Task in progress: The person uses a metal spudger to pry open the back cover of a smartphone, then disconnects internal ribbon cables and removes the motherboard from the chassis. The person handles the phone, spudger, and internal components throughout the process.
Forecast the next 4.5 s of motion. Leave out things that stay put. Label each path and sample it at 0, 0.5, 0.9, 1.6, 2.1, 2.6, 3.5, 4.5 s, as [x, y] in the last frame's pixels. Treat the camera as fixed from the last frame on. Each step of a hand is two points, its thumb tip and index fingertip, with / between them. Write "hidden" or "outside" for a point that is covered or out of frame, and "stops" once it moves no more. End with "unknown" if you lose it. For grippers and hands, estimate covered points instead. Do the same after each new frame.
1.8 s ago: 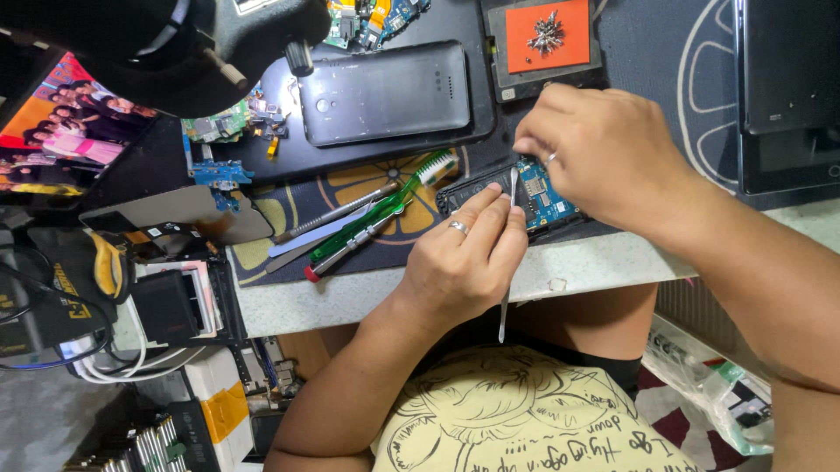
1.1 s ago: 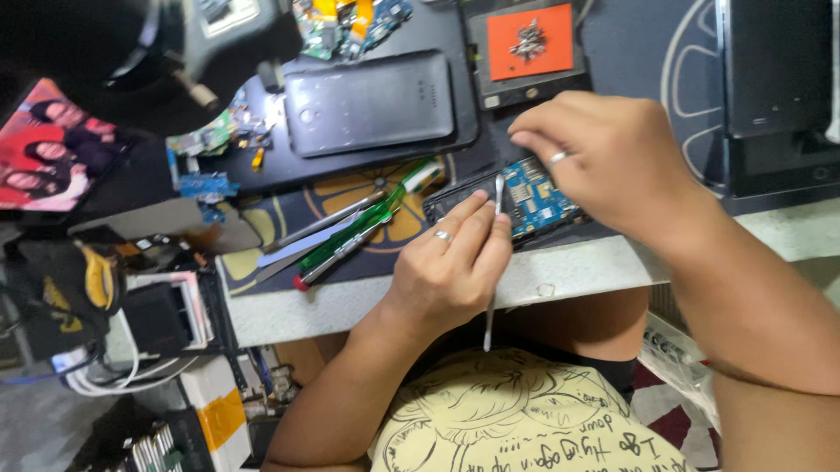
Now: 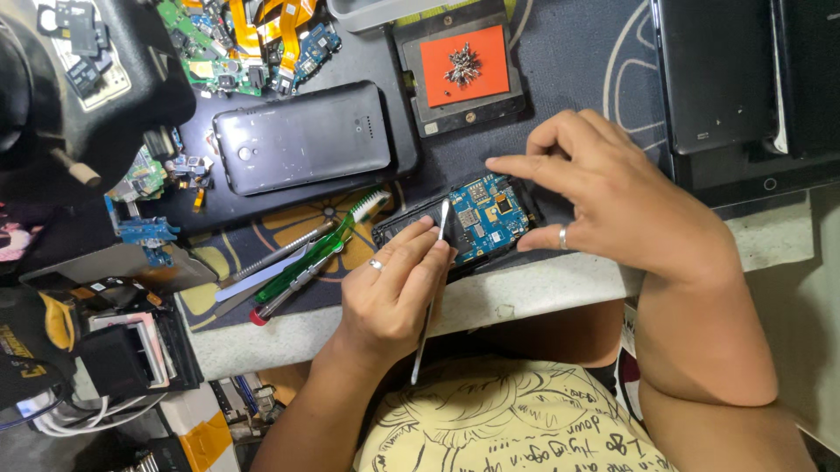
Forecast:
metal spudger: [430, 291] [433, 283] [428, 267] [445, 271] stops
opened smartphone with blue motherboard: [455, 227] [457, 224] [451, 224] [455, 218] [458, 217] [454, 220] [455, 215] [428, 228]
left hand: [449, 250]/[439, 242] [453, 246]/[444, 235] [445, 232]/[440, 221] [447, 243]/[449, 222] [452, 247]/[446, 224] [450, 240]/[450, 219] [447, 242]/[447, 218] [443, 246]/[440, 228]
right hand: [523, 249]/[492, 165] [516, 248]/[496, 167] [517, 249]/[495, 175] [505, 207]/[517, 182] [517, 196]/[532, 180] [520, 192]/[519, 175] [521, 187]/[514, 184] [208, 140]/[222, 135]

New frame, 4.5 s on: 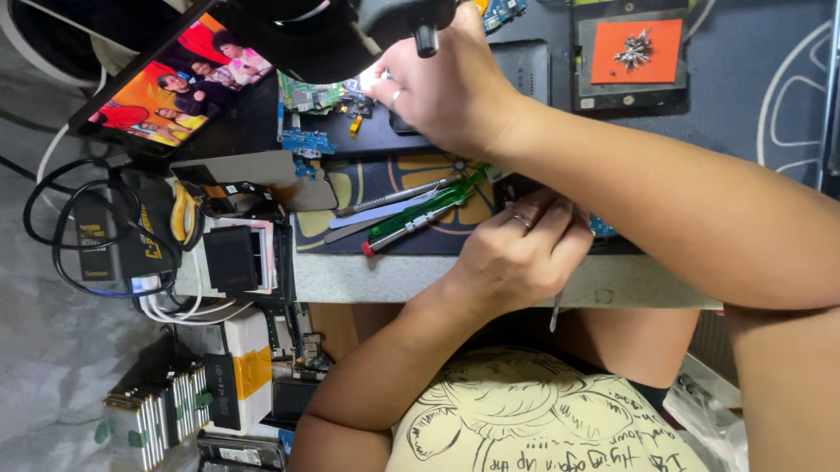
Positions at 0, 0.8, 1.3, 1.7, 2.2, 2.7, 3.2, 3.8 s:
metal spudger: [567, 252] [562, 250] [563, 247] [564, 252] [563, 248] [560, 250] [509, 247] [460, 224]
left hand: [569, 230]/[572, 212] [566, 228]/[569, 212] [570, 227]/[571, 214] [568, 229]/[568, 219] [568, 229]/[571, 214] [569, 227]/[571, 211] [547, 215]/[541, 206] [506, 212]/[504, 194]
right hand: [369, 80]/[377, 80] [511, 121]/[526, 111] [432, 82]/[464, 62] [384, 73]/[390, 54] [432, 76]/[458, 58] [538, 134]/[533, 122] [664, 168]/[707, 137] [605, 248]/[615, 188]

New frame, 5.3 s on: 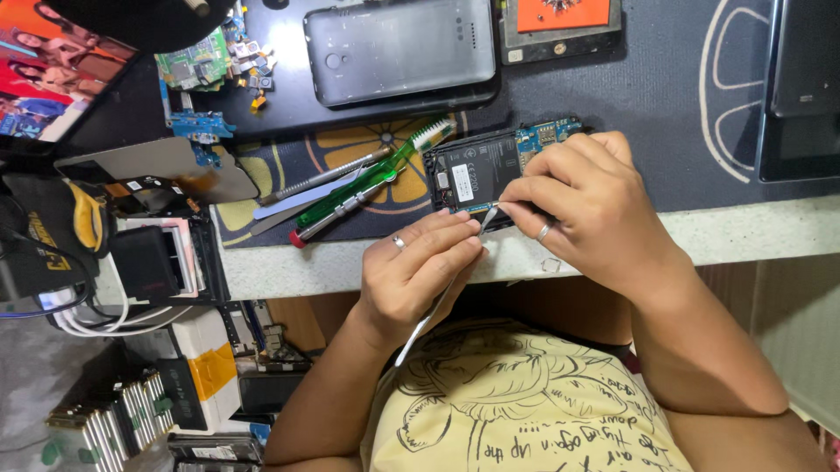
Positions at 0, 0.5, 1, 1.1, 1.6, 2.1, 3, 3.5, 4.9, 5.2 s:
metal spudger: [446, 286] [448, 284] [452, 287] [455, 289] [466, 290] [439, 270] [441, 274] [438, 270] [435, 265] [434, 264]
left hand: [479, 247]/[472, 242] [483, 244]/[477, 238] [486, 242]/[478, 240] [488, 244]/[480, 240] [485, 255]/[486, 247] [469, 238]/[470, 235] [473, 240]/[473, 240] [471, 237]/[471, 234] [468, 232]/[465, 230] [473, 230]/[464, 231]
right hand: [506, 210]/[514, 199] [512, 214]/[514, 198] [511, 214]/[517, 201] [512, 214]/[518, 202] [512, 212]/[520, 194] [512, 207]/[517, 199] [525, 201]/[514, 202] [518, 210]/[522, 206] [529, 212]/[520, 192] [528, 218]/[523, 210]

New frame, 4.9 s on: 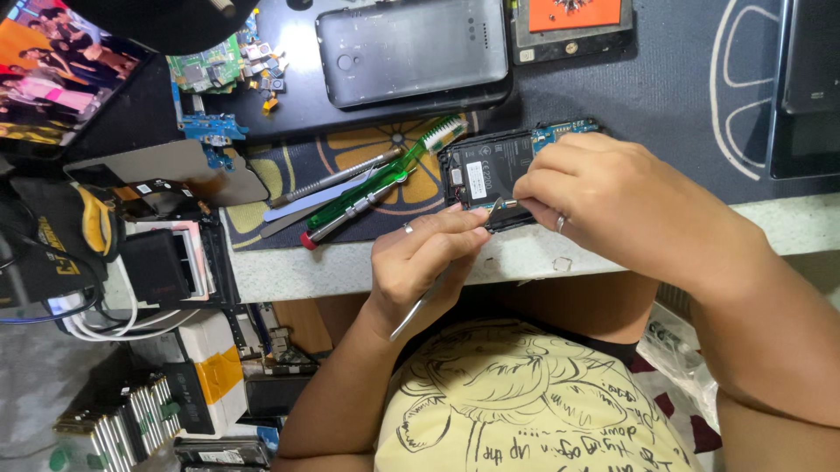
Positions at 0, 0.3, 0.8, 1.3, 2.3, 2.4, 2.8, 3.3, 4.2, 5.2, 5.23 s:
metal spudger: [446, 269] [447, 268] [450, 272] [443, 269] [419, 271] [410, 270] [382, 258] [378, 254] [442, 213] stops
silver screwdriver with red cap: [354, 210] [354, 210] [354, 210] [354, 210] [354, 210] [354, 210] [354, 210] [354, 210] [373, 213] [418, 221] [427, 225]
left hand: [480, 237]/[477, 234] [484, 235]/[476, 236] [486, 235]/[477, 235] [480, 232]/[474, 231] [468, 233]/[452, 227] [452, 238]/[432, 227] [414, 232]/[392, 225] [371, 243]/[361, 229] [375, 214]/[373, 198] [395, 238]/[294, 215] [400, 241]/[302, 220]
right hand: [540, 217]/[531, 197] [538, 223]/[534, 215] [537, 224]/[540, 217] [526, 223]/[529, 208] [544, 200]/[573, 190] [553, 181]/[587, 183] [584, 174]/[615, 168] [610, 184]/[628, 174] [573, 188]/[590, 177] [542, 206]/[561, 158] [541, 207]/[560, 158]

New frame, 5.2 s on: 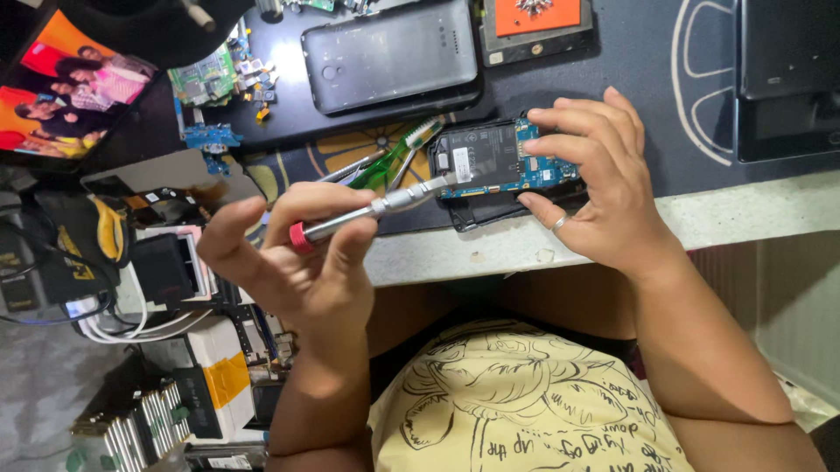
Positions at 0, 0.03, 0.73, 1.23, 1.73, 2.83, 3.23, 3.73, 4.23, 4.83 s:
silver screwdriver with red cap: [381, 207] [387, 211] [459, 186] [467, 184] [500, 195] [506, 190] [505, 180] [492, 177] [460, 180] [439, 214]
left hand: [366, 227]/[269, 206] [369, 230]/[275, 210] [484, 190]/[454, 183] [492, 189]/[467, 181] [503, 201]/[516, 198] [511, 200]/[525, 182] [515, 193]/[520, 179] [515, 193]/[506, 166] [492, 186]/[442, 173] [457, 217]/[377, 212]
right hand: [520, 199]/[533, 151] [520, 200]/[532, 151] [515, 200]/[524, 166] [515, 201]/[523, 167] [518, 199]/[524, 168] [518, 199]/[523, 166] [516, 200]/[524, 166] [515, 203]/[524, 168] [514, 204]/[521, 168] [505, 220]/[515, 208]

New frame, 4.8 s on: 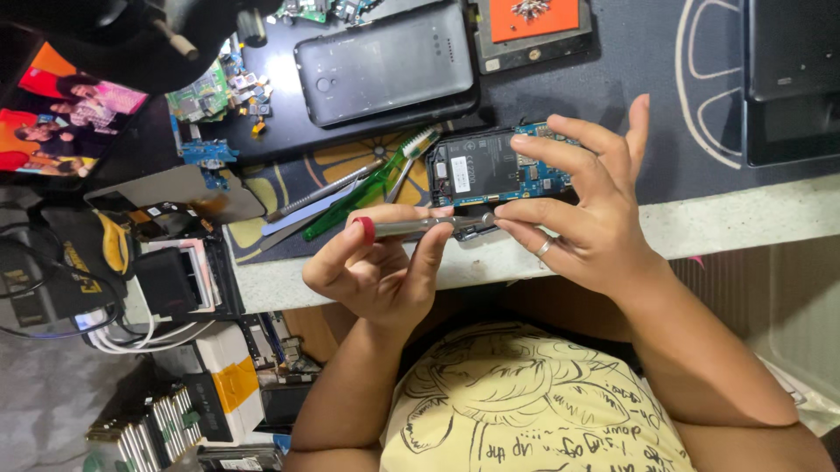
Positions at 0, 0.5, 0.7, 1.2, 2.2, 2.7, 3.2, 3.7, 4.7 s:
silver screwdriver with red cap: [427, 226] [414, 233] [414, 232] [415, 234] [426, 221] [425, 224] [429, 229] [440, 236] [485, 236]
left hand: [445, 227]/[359, 229] [434, 236]/[352, 232] [422, 240]/[373, 238] [405, 243]/[423, 222] [418, 232]/[441, 198] [428, 232]/[450, 206] [428, 235]/[453, 216] [440, 225]/[443, 193] [471, 209]/[475, 193]
right hand: [497, 226]/[505, 215] [507, 205]/[510, 182] [504, 213]/[507, 189] [500, 207]/[505, 193] [504, 208]/[503, 195] [508, 206]/[502, 196] [510, 207]/[502, 196] [521, 226]/[502, 207] [519, 235]/[501, 209]

